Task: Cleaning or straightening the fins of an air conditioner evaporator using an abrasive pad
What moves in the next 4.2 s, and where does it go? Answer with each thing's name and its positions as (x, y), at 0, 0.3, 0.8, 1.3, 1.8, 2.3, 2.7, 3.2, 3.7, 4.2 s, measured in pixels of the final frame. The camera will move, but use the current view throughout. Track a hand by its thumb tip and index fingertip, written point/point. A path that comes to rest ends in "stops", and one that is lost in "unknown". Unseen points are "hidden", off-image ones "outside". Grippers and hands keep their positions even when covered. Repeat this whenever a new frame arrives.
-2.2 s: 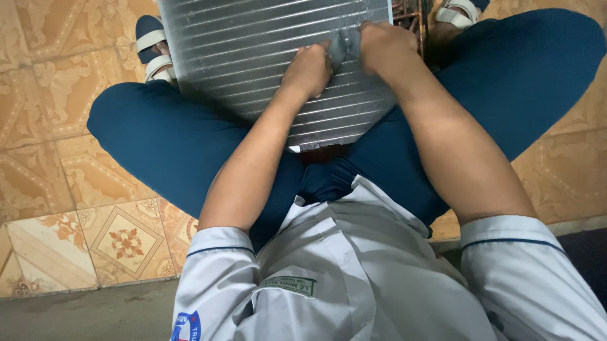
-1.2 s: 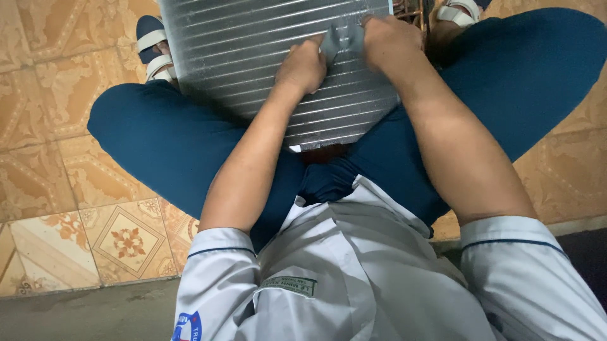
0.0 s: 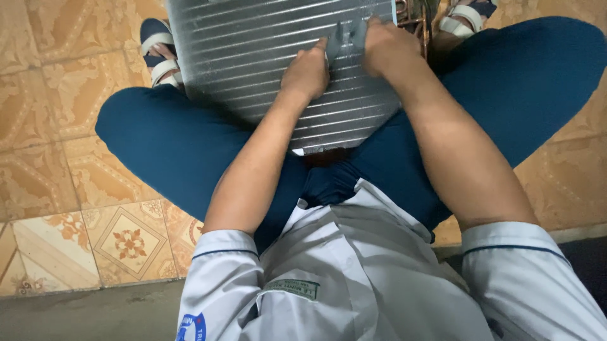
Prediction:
left hand: (318, 71)/(323, 37) (320, 67)/(326, 40) (326, 63)/(330, 39) (325, 65)/(331, 42) (326, 57)/(328, 29) (327, 64)/(331, 37) (327, 65)/(332, 39) (328, 64)/(332, 40) (328, 69)/(333, 39) (332, 76)/(331, 53)
right hand: (378, 64)/(380, 24) (381, 68)/(373, 29) (379, 64)/(372, 38) (377, 56)/(368, 31) (376, 63)/(368, 35) (382, 73)/(371, 32) (381, 70)/(368, 28) (380, 67)/(369, 29) (382, 72)/(367, 33) (382, 66)/(375, 41)

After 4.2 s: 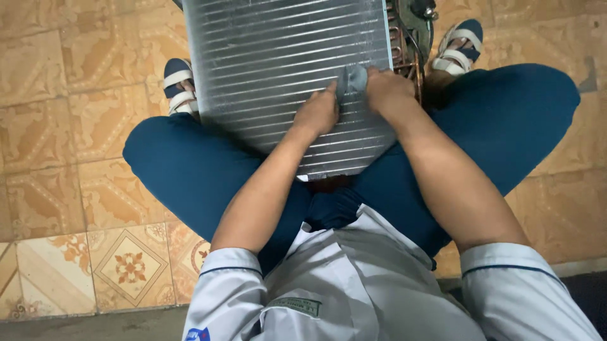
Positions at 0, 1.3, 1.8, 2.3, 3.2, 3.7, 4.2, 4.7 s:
folded gray abrasive pad: (341, 84) (337, 84) (339, 88) (343, 91) (344, 94) (345, 92) (345, 96) (346, 99)
folded gray abrasive pad: (358, 78) (385, 23) (368, 78) (364, 80) stops
left hand: (334, 106)/(333, 85) (326, 102)/(326, 87) (324, 108)/(328, 102) (334, 107)/(329, 90) (334, 114)/(330, 94) (335, 111)/(333, 94) (335, 113)/(335, 102) (337, 114)/(333, 103)
right hand: (379, 97)/(373, 75) (391, 59)/(401, 39) (386, 96)/(386, 89) (379, 94)/(375, 87) (381, 97)/(377, 92) (380, 100)/(376, 88) stops

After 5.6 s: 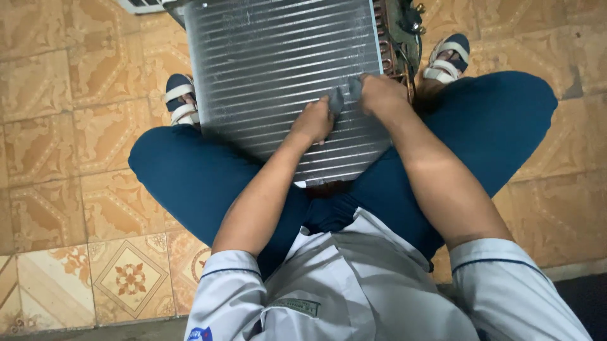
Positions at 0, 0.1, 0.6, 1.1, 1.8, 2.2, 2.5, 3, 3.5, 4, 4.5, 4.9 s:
folded gray abrasive pad: (336, 100) (336, 101) (339, 94) (339, 95) (339, 95) (329, 89) (331, 91) (330, 90) (333, 92) stops
left hand: (328, 114)/(325, 102) (330, 117)/(327, 106) (330, 108)/(330, 92) (332, 109)/(331, 94) (333, 111)/(333, 94) (322, 102)/(323, 84) (323, 104)/(327, 88) (323, 105)/(321, 87) (324, 106)/(327, 92) (324, 106)/(327, 92) (323, 109)/(329, 91) (324, 110)/(331, 97)
right hand: (372, 105)/(365, 85) (371, 104)/(364, 83) (372, 106)/(368, 92) (370, 104)/(365, 93) (361, 97)/(360, 80) (367, 91)/(367, 83) (372, 100)/(370, 86) (366, 95)/(366, 84) (367, 104)/(364, 86) (366, 95)/(362, 79) (365, 95)/(362, 84) (363, 100)/(360, 87)

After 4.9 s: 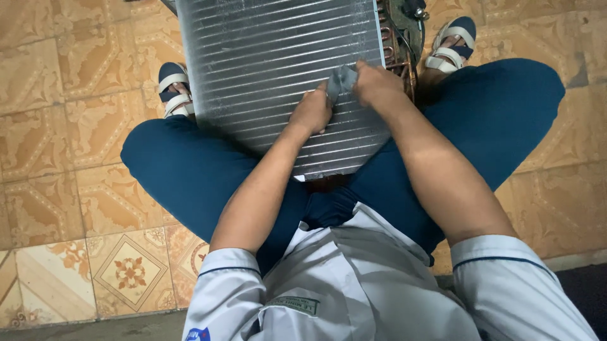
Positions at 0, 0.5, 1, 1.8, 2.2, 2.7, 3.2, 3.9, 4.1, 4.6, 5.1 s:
folded gray abrasive pad: (334, 85) (331, 78) (332, 84) (330, 83) (330, 84) (333, 83) (335, 81) (343, 86) (344, 90) (324, 118) (327, 94)
folded gray abrasive pad: (348, 78) (349, 69) (348, 75) (346, 76) (347, 77) (348, 76) (349, 77) (353, 86) (354, 89) (360, 109) (364, 82)
left hand: (324, 104)/(330, 90) (324, 94)/(326, 74) (323, 98)/(326, 81) (323, 100)/(327, 81) (323, 100)/(326, 83) (322, 102)/(327, 82) (329, 101)/(329, 80) (325, 107)/(334, 88) (329, 111)/(336, 94) (314, 126)/(315, 124) (312, 109)/(314, 95)
right hand: (364, 92)/(361, 79) (360, 79)/(361, 69) (354, 83)/(359, 72) (354, 85)/(359, 75) (363, 91)/(359, 74) (360, 89)/(358, 78) (352, 89)/(358, 73) (365, 101)/(368, 96) (369, 103)/(372, 97) (382, 111)/(384, 110) (376, 98)/(384, 78)

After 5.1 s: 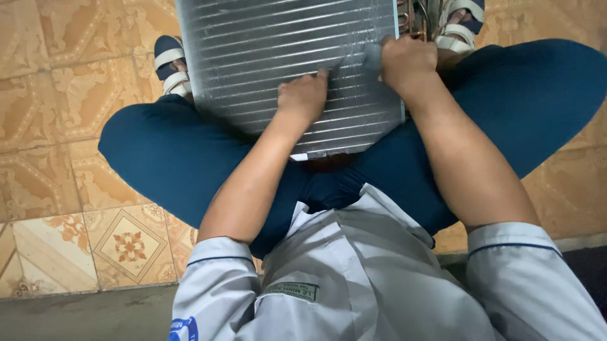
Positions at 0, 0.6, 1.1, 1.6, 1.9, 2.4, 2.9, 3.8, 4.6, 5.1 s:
folded gray abrasive pad: (333, 70) (337, 66) (336, 59) (336, 57) (338, 58) (339, 61) (340, 61) (342, 60) (335, 48) (335, 66)
folded gray abrasive pad: (373, 59) (368, 55) (361, 38) (356, 45) (357, 46) (358, 49) (358, 52) (356, 54) (362, 30) (359, 55)
left hand: (316, 87)/(319, 72) (323, 86)/(328, 69) (321, 82)/(328, 55) (321, 82)/(326, 53) (323, 82)/(333, 56) (326, 84)/(331, 55) (330, 88)/(339, 64) (340, 81)/(341, 57) (332, 66)/(332, 42) (328, 84)/(330, 62)
right hand: (385, 76)/(395, 54) (391, 71)/(390, 57) (384, 55)/(387, 37) (379, 58)/(379, 45) (381, 58)/(379, 49) (383, 62)/(378, 53) (381, 68)/(379, 56) (367, 81)/(369, 63) (379, 42)/(377, 25) (374, 60)/(384, 53)

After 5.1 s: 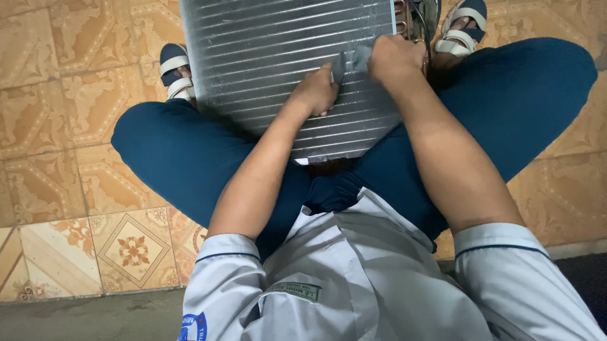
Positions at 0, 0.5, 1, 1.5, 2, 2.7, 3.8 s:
folded gray abrasive pad: (338, 69) (329, 58) (329, 67) (336, 73) (337, 80) (344, 84) (339, 80)
folded gray abrasive pad: (360, 59) (361, 57) (352, 66) (359, 63) (360, 74) (358, 71) (353, 78)
left hand: (330, 87)/(333, 65) (322, 70)/(321, 53) (320, 84)/(317, 74) (319, 88)/(324, 70) (330, 96)/(335, 84) (339, 97)/(343, 81) (330, 95)/(333, 82)
right hand: (375, 64)/(386, 57) (379, 68)/(370, 54) (363, 75)/(372, 67) (377, 69)/(381, 60) (375, 82)/(378, 69) (372, 82)/(378, 76) (361, 83)/(375, 73)

